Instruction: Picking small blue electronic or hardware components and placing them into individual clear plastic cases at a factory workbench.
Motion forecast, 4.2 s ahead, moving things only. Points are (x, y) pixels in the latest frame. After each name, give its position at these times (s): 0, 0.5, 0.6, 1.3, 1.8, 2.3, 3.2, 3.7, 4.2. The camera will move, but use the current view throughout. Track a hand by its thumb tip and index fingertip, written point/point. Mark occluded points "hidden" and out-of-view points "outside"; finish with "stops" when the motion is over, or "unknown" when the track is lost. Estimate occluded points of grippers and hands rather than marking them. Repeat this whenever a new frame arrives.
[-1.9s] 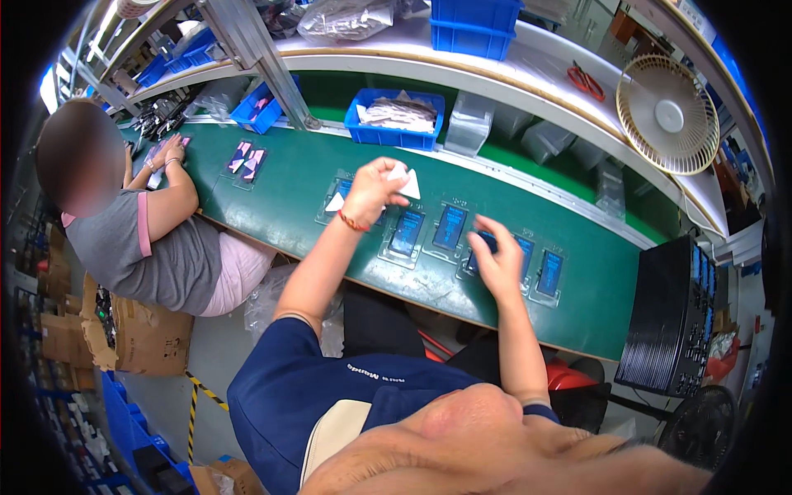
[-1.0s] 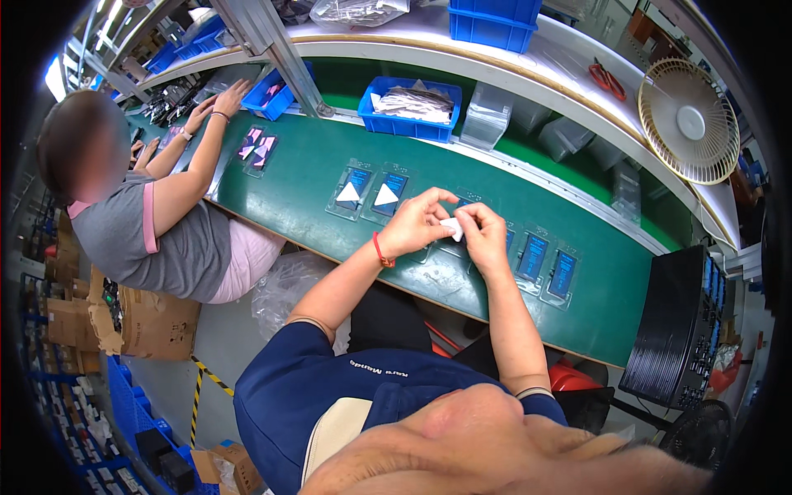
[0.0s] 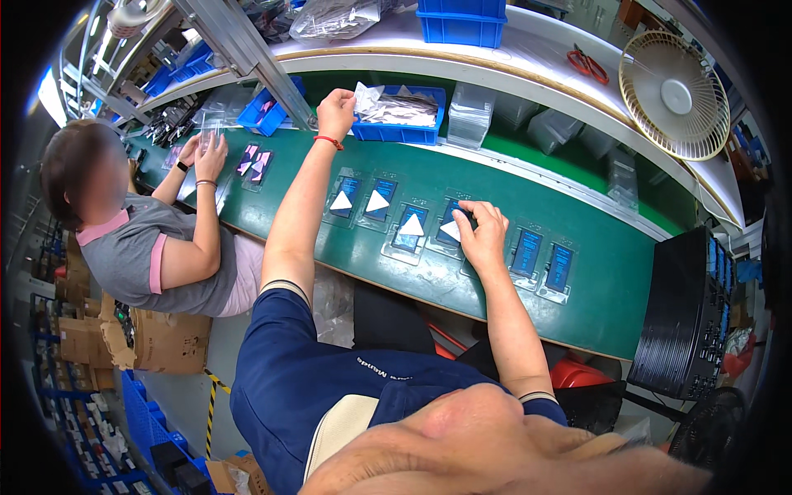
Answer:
clear case with blue component: (344, 198) (344, 198) (344, 198) (344, 198) (344, 198) (321, 191) (279, 178) (246, 171) (238, 176)
clear case with blue component: (379, 200) (379, 200) (379, 200) (379, 200) (379, 200) (379, 200) (311, 174) (269, 168) (257, 174)
clear case with blue component: (410, 230) (410, 230) (410, 230) (410, 230) (410, 230) (410, 230) (338, 191) (289, 177) (275, 179)
clear case with blue component: (449, 225) (449, 225) (449, 225) (449, 225) (449, 225) (449, 225) (367, 190) (312, 177) (302, 176)
clear case with blue component: (484, 250) (484, 250) (484, 250) (484, 250) (484, 250) (484, 250) (398, 216) (335, 197) (324, 194)
clear case with blue component: (526, 254) (526, 254) (526, 254) (526, 254) (526, 254) (526, 254) (435, 222) (369, 199) (355, 195)
clear case with blue component: (558, 270) (558, 270) (558, 270) (558, 270) (556, 267) (555, 264) (472, 232) (401, 205) (386, 208)
white triangular piece: (412, 226) (412, 226) (412, 226) (412, 226) (412, 226) (412, 226) (339, 187) (289, 177) (275, 179)
white triangular piece: (452, 230) (452, 230) (452, 230) (452, 230) (452, 230) (452, 230) (368, 195) (312, 182) (301, 180)
white triangular piece: (366, 97) (449, 186) (466, 215) (490, 249) (490, 249) (490, 249) (398, 218) (335, 200) (324, 195)
white triangular piece: (366, 97) (449, 183) (467, 211) (526, 235) (529, 249) (525, 254) (433, 222) (368, 199) (355, 196)
white triangular piece: (366, 97) (449, 188) (466, 217) (470, 222) (535, 247) (549, 268) (463, 238) (393, 211) (384, 209)
left hand: (354, 97)/(354, 96) (434, 179)/(437, 174) (454, 208)/(457, 203) (462, 219)/(467, 212) (484, 235)/(492, 224) (402, 106)/(397, 93) (333, 176)/(313, 174) (283, 167)/(271, 166) (458, 270)/(467, 249)
right hand: (456, 215)/(462, 208) (475, 202)/(476, 193) (480, 207)/(478, 201) (531, 239)/(533, 237) (539, 245)/(541, 241) (525, 290)/(549, 249) (433, 260)/(444, 222) (363, 234)/(376, 192) (554, 249)/(583, 225)

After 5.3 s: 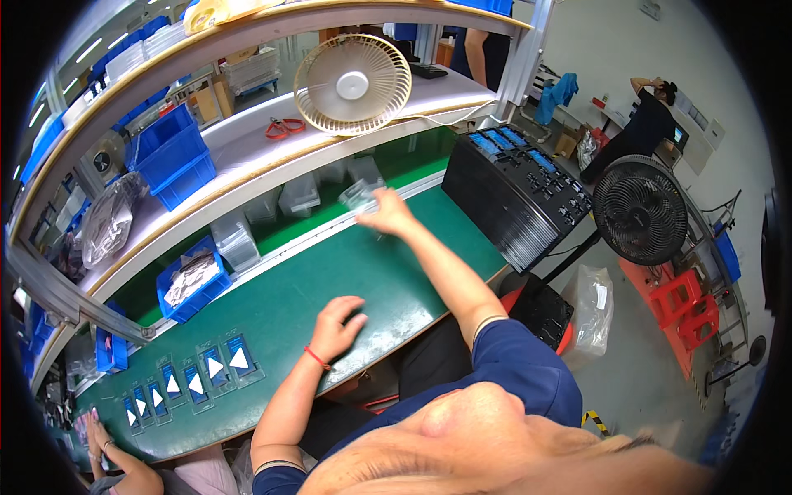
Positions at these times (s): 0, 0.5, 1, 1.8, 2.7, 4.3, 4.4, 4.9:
clear plastic case: (361, 198) (327, 282) (381, 263) stops
clear plastic case: (361, 198) (323, 276) (356, 292) stops
clear plastic case: hidden hidden hidden (334, 229) (291, 311) (287, 324) stops
clear plastic case: hidden hidden hidden hidden (357, 194) (321, 305) stops
left hand: (360, 315)/(359, 301) (319, 287)/(324, 289) (306, 293)/(309, 297) (319, 290)/(315, 281) (292, 302)/(274, 289) (335, 335)/(322, 320) (333, 335)/(321, 321) (331, 336)/(322, 328)
right hand: (357, 225)/(373, 196) (327, 291)/(328, 265) (347, 218)/(367, 194) (345, 257)/(349, 225) (375, 226)/(371, 214) (533, 150)/(542, 148) (532, 148)/(544, 147) (502, 126)/(518, 126)

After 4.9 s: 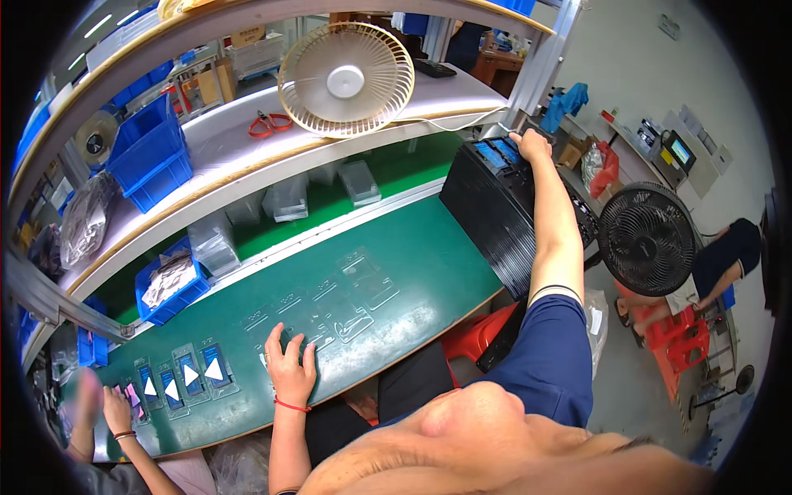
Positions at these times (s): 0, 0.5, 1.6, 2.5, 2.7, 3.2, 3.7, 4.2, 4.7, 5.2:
blue rectangular component: hidden hidden hidden (270, 390) (262, 348) (249, 364) (237, 364) stops
blue rectangular component: hidden hidden hidden (284, 360) (264, 376) (259, 376) (303, 325) (307, 326) (299, 324) (299, 324)
blue rectangular component: hidden hidden hidden (290, 352) (265, 369) (260, 371) (285, 356) (293, 350) (352, 290) (348, 308)
blue rectangular component: hidden hidden hidden (273, 364) (248, 378) (242, 383) (260, 367) (268, 363) (294, 350) (300, 348)
left hand: (310, 347)/(301, 339) (306, 344)/(300, 338) (314, 336)/(308, 335) (301, 372)/(296, 349) (267, 382)/(270, 366) (263, 382)/(264, 366) (287, 364)/(286, 353) (294, 361)/(291, 347) (311, 352)/(314, 339) (316, 349)/(320, 337)
right hand: (513, 134)/(529, 135) (513, 122)/(528, 130) (481, 138)/(501, 130) (296, 337)/(291, 333) (278, 314)/(275, 305) (271, 335)/(273, 325) (303, 323)/(292, 298) (312, 325)/(302, 306) (342, 296)/(344, 290) (347, 312)/(350, 308)

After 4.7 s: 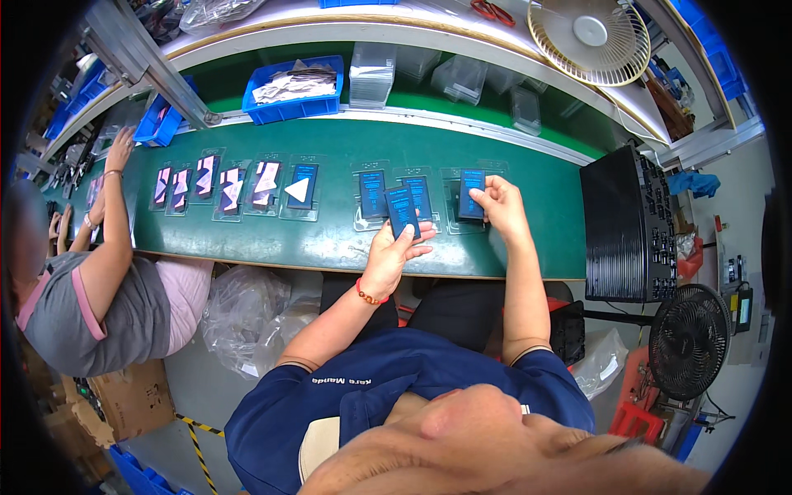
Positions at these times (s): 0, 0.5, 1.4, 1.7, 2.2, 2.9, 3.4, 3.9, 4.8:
clear plastic case: (495, 173) (495, 173) (476, 209) (468, 203) stops
clear plastic case: (460, 200) (460, 200) (441, 205) (432, 214) (425, 213) stops
clear plastic case: (416, 194) (416, 194) (400, 188) (389, 189) (384, 198) stops
blue rectangular component: (417, 194) (417, 194) (398, 189) (389, 187) (383, 194) stops
blue rectangular component: (471, 194) (456, 207) (439, 203) (433, 210) (425, 211) stops
blue rectangular component: (402, 213) (409, 214) (475, 206) (466, 203) stops
white triangular piece: hidden hidden hidden hidden hidden (284, 80) (355, 188) (350, 196) (342, 199)
white triangular piece: hidden hidden hidden hidden hidden (284, 80) (360, 190) (355, 198) (380, 195)
white triangular piece: hidden hidden hidden hidden hidden (283, 80) (376, 193) (363, 202) (422, 210)
white triangular piece: hidden hidden hidden hidden hidden (283, 80) (366, 192) (360, 200) (455, 201)
left hand: (411, 224)/(417, 214) (417, 224)/(423, 217) (450, 234)/(440, 199) (428, 225)/(422, 192) (278, 90)/(281, 88) (274, 84)/(277, 81) (363, 195)/(357, 180) (359, 202)/(352, 186) (341, 202)/(340, 191)
right hand: (465, 193)/(469, 189) (458, 210)/(461, 208) (478, 212)/(480, 194) (452, 227)/(478, 191) (447, 226)/(471, 189) (450, 217)/(472, 184) (377, 183)/(379, 172) (376, 197)/(380, 189) (459, 207)/(461, 200)

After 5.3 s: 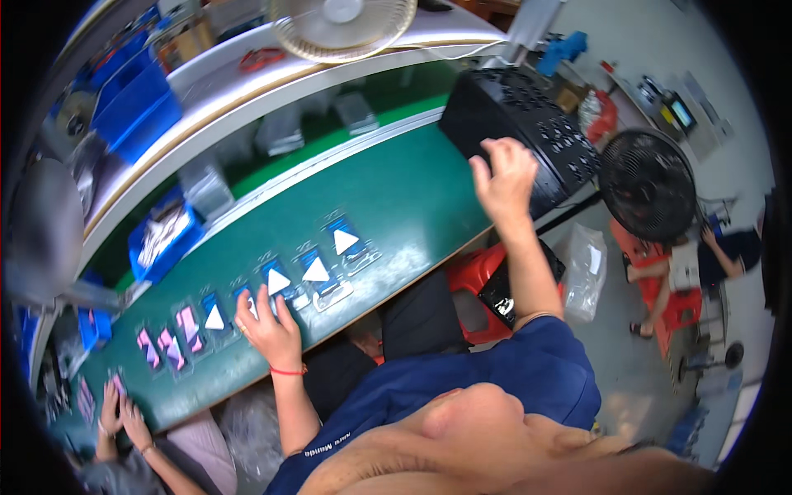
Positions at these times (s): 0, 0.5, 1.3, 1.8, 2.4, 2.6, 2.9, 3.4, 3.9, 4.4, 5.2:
clear case with blue component: (214, 316) (214, 316) (214, 316) (214, 316) (214, 316) (214, 316) (214, 316) (214, 316) (150, 358) (125, 377) (125, 377)
white triangular piece: (214, 319) (214, 319) (214, 319) (214, 319) (214, 319) (214, 319) (214, 319) (214, 319) (152, 361) (125, 380) (125, 380)
clear plastic case: (346, 241) (346, 241) (346, 241) (346, 241) (346, 241) (346, 241) (346, 241) (328, 247) (240, 306) (189, 328) (191, 332)
clear plastic case: (318, 273) (318, 273) (318, 273) (318, 273) (318, 273) (318, 273) (318, 273) (297, 270) (214, 326) (196, 333) (170, 343)
clear plastic case: (246, 303) (246, 303) (246, 303) (246, 303) (246, 303) (246, 303) (246, 303) (234, 316) (174, 352) (142, 376) (142, 376)
clear plastic case: (278, 281) (278, 281) (278, 281) (278, 281) (278, 281) (278, 281) (278, 281) (267, 290) (197, 333) (156, 361) (156, 361)
blue rectangular component: (245, 301) (245, 301) (245, 301) (245, 301) (245, 301) (245, 301) (245, 301) (232, 312) (173, 348) (141, 374) (141, 374)
blue rectangular component: (277, 278) (277, 278) (277, 278) (277, 278) (277, 278) (277, 278) (277, 278) (266, 287) (197, 331) (155, 360) (155, 360)
blue rectangular component: (317, 271) (317, 271) (317, 271) (317, 271) (317, 271) (317, 271) (317, 271) (296, 268) (213, 324) (195, 331) (170, 342)
blue rectangular component: (345, 239) (345, 239) (345, 239) (345, 239) (345, 239) (345, 239) (345, 239) (327, 246) (240, 305) (189, 328) (191, 330)
white triangular piece: (252, 303) (251, 307) (251, 307) (251, 307) (251, 307) (251, 307) (251, 307) (239, 318) (176, 356) (142, 379) (142, 379)
white triangular piece: (277, 281) (277, 281) (277, 281) (277, 281) (277, 281) (277, 281) (277, 281) (266, 288) (196, 332) (154, 360) (154, 360)
white triangular piece: (316, 271) (316, 271) (316, 271) (316, 271) (316, 271) (316, 271) (316, 271) (296, 267) (213, 323) (194, 331) (168, 343)
white triangular piece: (344, 240) (344, 240) (344, 240) (344, 240) (344, 240) (344, 240) (344, 240) (328, 253) (240, 313) (188, 333) (190, 333)
black plastic tray: (535, 124) (544, 120) (566, 279) (531, 286) (528, 278) (519, 284) stops
left hand: (278, 300)/(263, 287) (324, 291)/(316, 281) (322, 291)/(318, 284) (317, 296)/(314, 289) (337, 299)/(320, 286) (346, 296)/(321, 276) (335, 287)/(313, 273) (280, 303)/(241, 297) (198, 344)/(177, 340) (190, 327)/(171, 317) (332, 242)/(329, 238)
right hand: (479, 161)/(489, 145) (545, 148)/(548, 131) (540, 274)/(550, 274) (495, 273)/(506, 273) (498, 270)/(506, 267) (503, 250)/(508, 257) (410, 248)/(413, 226) (351, 291)/(316, 270) (253, 341)/(228, 322) (202, 343)/(178, 316) (354, 127)/(371, 101)

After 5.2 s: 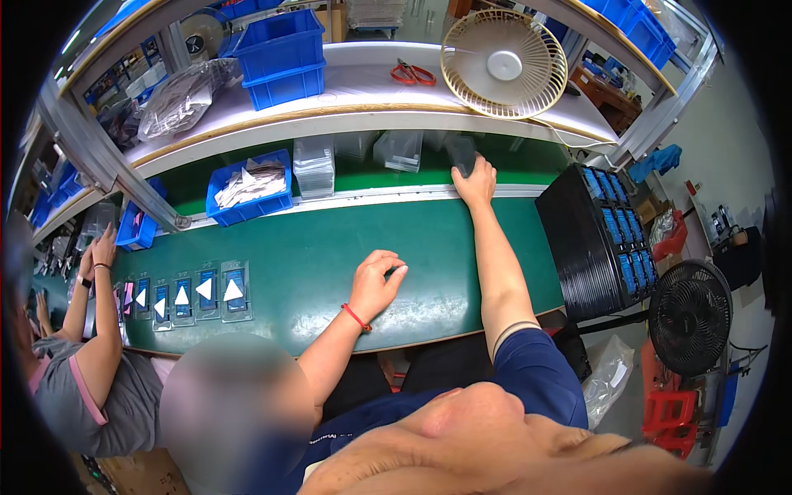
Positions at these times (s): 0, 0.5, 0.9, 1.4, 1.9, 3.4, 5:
clear plastic case: (463, 153) (401, 253) (402, 263) (478, 249) (507, 255) stops
clear plastic case: (463, 153) (401, 253) (403, 262) (396, 266) (473, 253) (479, 259) (479, 259)
clear plastic case: (463, 153) (401, 253) (403, 262) (396, 266) (396, 269) (443, 267) (443, 267)
clear plastic case: (463, 153) (402, 252) (406, 261) (399, 265) (401, 270) (382, 256) (377, 271)
clear plastic case: (463, 153) (402, 252) (405, 261) (398, 266) (400, 270) (347, 282) (338, 279)
left hand: (404, 268)/(402, 264) (401, 255)/(387, 247) (397, 258)/(392, 257) (387, 256)/(389, 261) (387, 258)/(390, 264) (324, 265)/(328, 271) (313, 267)/(304, 251)
right hand: (454, 171)/(477, 154) (413, 265)/(424, 242) (413, 278)/(428, 247) (480, 256)/(499, 239) (465, 259)/(486, 239) (374, 264)/(388, 238) (646, 241)/(656, 252)

